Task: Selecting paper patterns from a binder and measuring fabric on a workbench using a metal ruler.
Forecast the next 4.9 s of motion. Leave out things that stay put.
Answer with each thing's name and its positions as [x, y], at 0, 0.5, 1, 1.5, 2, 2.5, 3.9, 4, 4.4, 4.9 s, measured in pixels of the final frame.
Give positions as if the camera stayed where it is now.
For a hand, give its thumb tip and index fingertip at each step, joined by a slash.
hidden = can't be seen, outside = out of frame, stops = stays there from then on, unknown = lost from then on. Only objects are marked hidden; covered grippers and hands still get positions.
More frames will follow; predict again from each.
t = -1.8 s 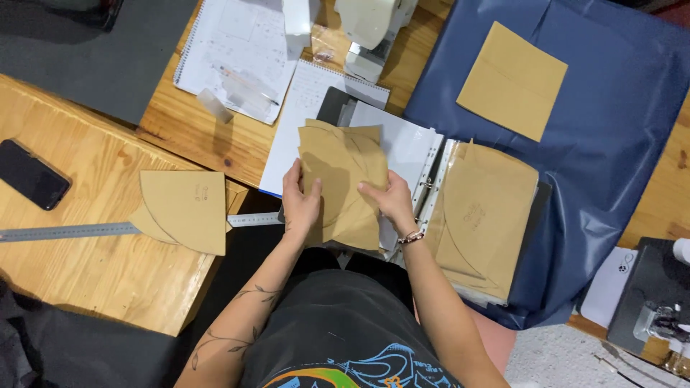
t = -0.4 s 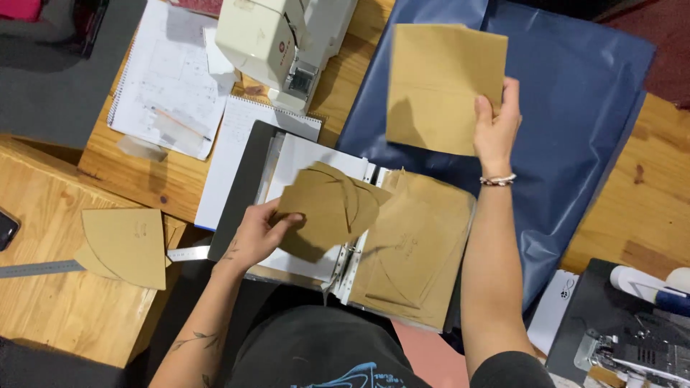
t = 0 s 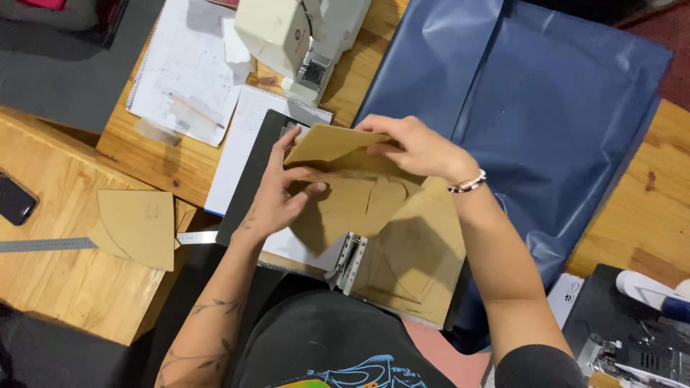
stack of curved brown paper patterns: [345, 207] [327, 195] [382, 120] [337, 165] [329, 181] [234, 175] [317, 222] [320, 221] [321, 227] [310, 194]
square brown paper pattern: [336, 145] [318, 145] hidden hidden hidden [381, 142] hidden hidden [285, 194] [291, 157]
left hand: [319, 183]/[324, 177] [309, 181]/[289, 150] [306, 145]/[312, 139] [304, 175]/[288, 173] [307, 192]/[289, 186] [233, 209]/[237, 198] [281, 216]/[263, 200] [280, 217]/[254, 201] [297, 217]/[281, 217] [279, 199]/[265, 198]
right hand: [367, 146]/[355, 136] [343, 185]/[344, 179] [414, 123]/[410, 99] [405, 123]/[382, 135] [380, 149]/[372, 146] [403, 170]/[417, 143] [310, 189]/[294, 189] [312, 187]/[296, 190] [297, 185]/[288, 184] [336, 186]/[334, 180]

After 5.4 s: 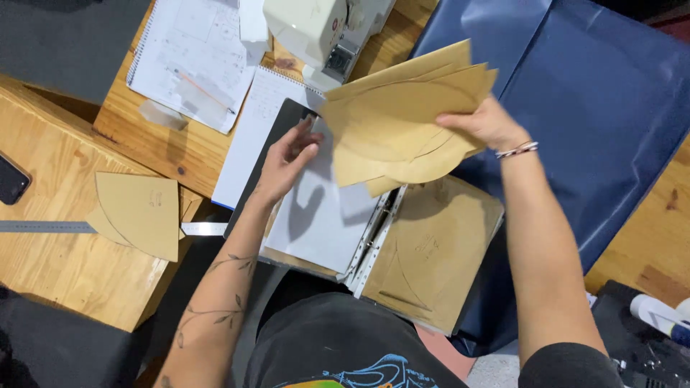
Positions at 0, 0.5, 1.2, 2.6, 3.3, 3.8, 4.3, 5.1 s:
stack of curved brown paper patterns: [404, 124] [411, 91] [386, 99] [343, 159] [326, 209] [319, 207] hidden hidden
square brown paper pattern: [404, 71] [410, 51] hidden hidden hidden hidden hidden hidden
black ring binder: [379, 228] [379, 228] [379, 228] [379, 228] [379, 228] [376, 221] [373, 212] [438, 253]
left hand: [316, 146]/[311, 118] [334, 155]/[339, 154] [331, 145]/[333, 141] [322, 129]/[320, 132] [323, 135]/[324, 134] [300, 202]/[282, 202] [428, 331]/[438, 273] [380, 271]/[373, 233]
right hand: [434, 122]/[437, 85] [442, 72]/[436, 49] [396, 81]/[385, 69] [374, 112]/[369, 108] [354, 162]/[347, 161] [422, 173]/[417, 165] [448, 239]/[481, 213] [494, 279]/[486, 281]

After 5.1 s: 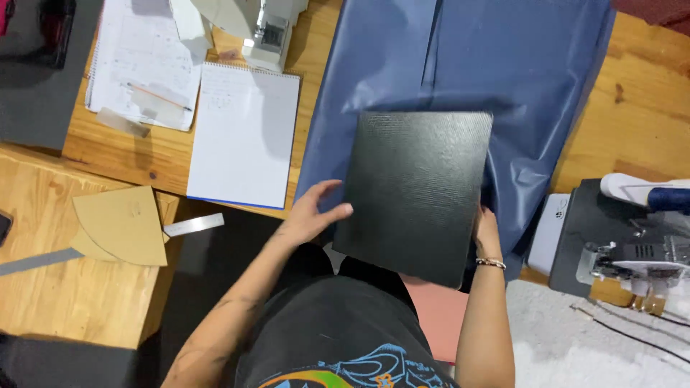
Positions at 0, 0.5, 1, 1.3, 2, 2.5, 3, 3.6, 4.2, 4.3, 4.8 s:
black ring binder: [415, 196] [440, 146] [416, 74] [410, 77] stops
large fan-shaped brown paper pattern: [124, 223] [124, 223] [124, 223] [124, 223] [124, 223] [115, 236] [6, 280] [71, 236] stops
spiral notepad with blue cover: [245, 135] [245, 135] [245, 135] [245, 135] [245, 135] [245, 135] [245, 135] [254, 137] [390, 145] [378, 151] [356, 168]
left hand: [353, 209]/[341, 182] [406, 186]/[361, 150] [345, 186]/[336, 158] [245, 217]/[238, 204] [107, 257]/[95, 251] [91, 251]/[65, 252] outside [70, 256]/[22, 274] [94, 228]/[73, 224] [102, 225]/[83, 217] [94, 222]/[79, 215]
right hand: [469, 200]/[466, 208] [463, 162]/[475, 158] [448, 80]/[456, 79] [423, 91]/[441, 77] [151, 216]/[164, 206] [124, 221]/[133, 211] [263, 120]/[287, 97] [278, 119]/[299, 114] [354, 103]/[347, 97] [335, 110]/[329, 104] [306, 126]/[303, 116]

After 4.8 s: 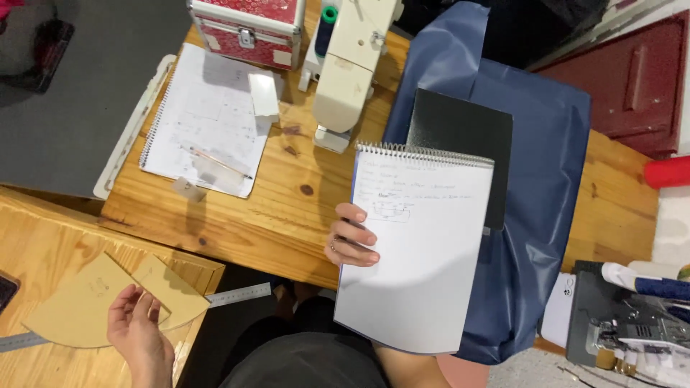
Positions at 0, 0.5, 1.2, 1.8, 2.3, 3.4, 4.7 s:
spiral notepad with blue cover: [415, 248] [313, 236] outside stops
left hand: [149, 296]/[135, 288] [144, 302]/[135, 296] [140, 373]/[136, 362] outside outside outside outside
right hand: [369, 205]/[363, 195] [331, 216]/[329, 203] [260, 223]/[255, 208] outside outside outside outside

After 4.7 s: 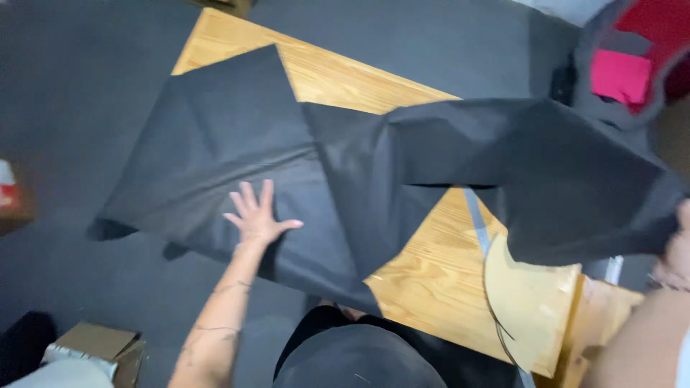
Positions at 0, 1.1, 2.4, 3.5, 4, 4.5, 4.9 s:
large black fabric sheet: [334, 183] [340, 193] [404, 217] [527, 253] [479, 243] [411, 222] [385, 197]
left hand: [302, 225]/[267, 182] [264, 192]/[261, 123] [439, 202]/[444, 169] unknown
right hand: [681, 200]/[671, 193] [680, 250]/outside [667, 345]/[677, 346] outside outside [643, 381]/[651, 383] [606, 347]/[619, 346]

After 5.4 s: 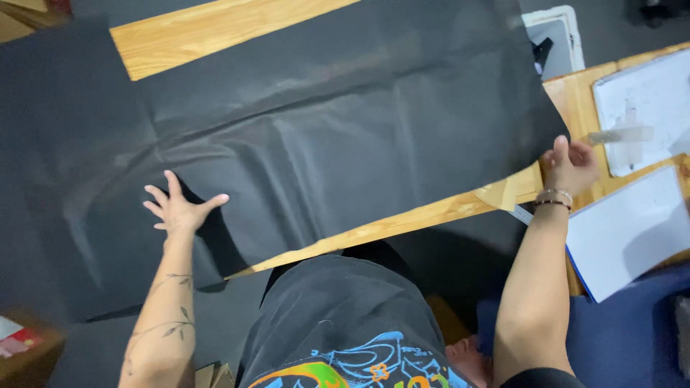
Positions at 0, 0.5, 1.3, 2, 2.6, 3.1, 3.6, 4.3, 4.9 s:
large black fabric sheet: [259, 151] [300, 115] [280, 100] [375, 47] [287, 46] stops
metal ruler: [522, 213] [522, 213] [522, 213] [522, 213] [522, 213] [522, 213] [522, 213] [522, 213] [501, 215]
left hand: [227, 196]/[164, 172] [244, 167]/[184, 146] [433, 143]/[395, 56] [435, 67]/[450, 31] [483, 145]/[478, 100] [489, 161]/[479, 133] [511, 242]/[516, 231] [388, 268]/[394, 257] [417, 277]/[414, 260]
right hand: [562, 136]/[568, 146] [636, 60]/[642, 59] [443, 40]/[461, 16] [422, 81]/[433, 75] [553, 199]/[594, 213] [565, 189]/[607, 207] [566, 203]/[571, 196] [464, 237]/[462, 229] [506, 225]/[521, 208]

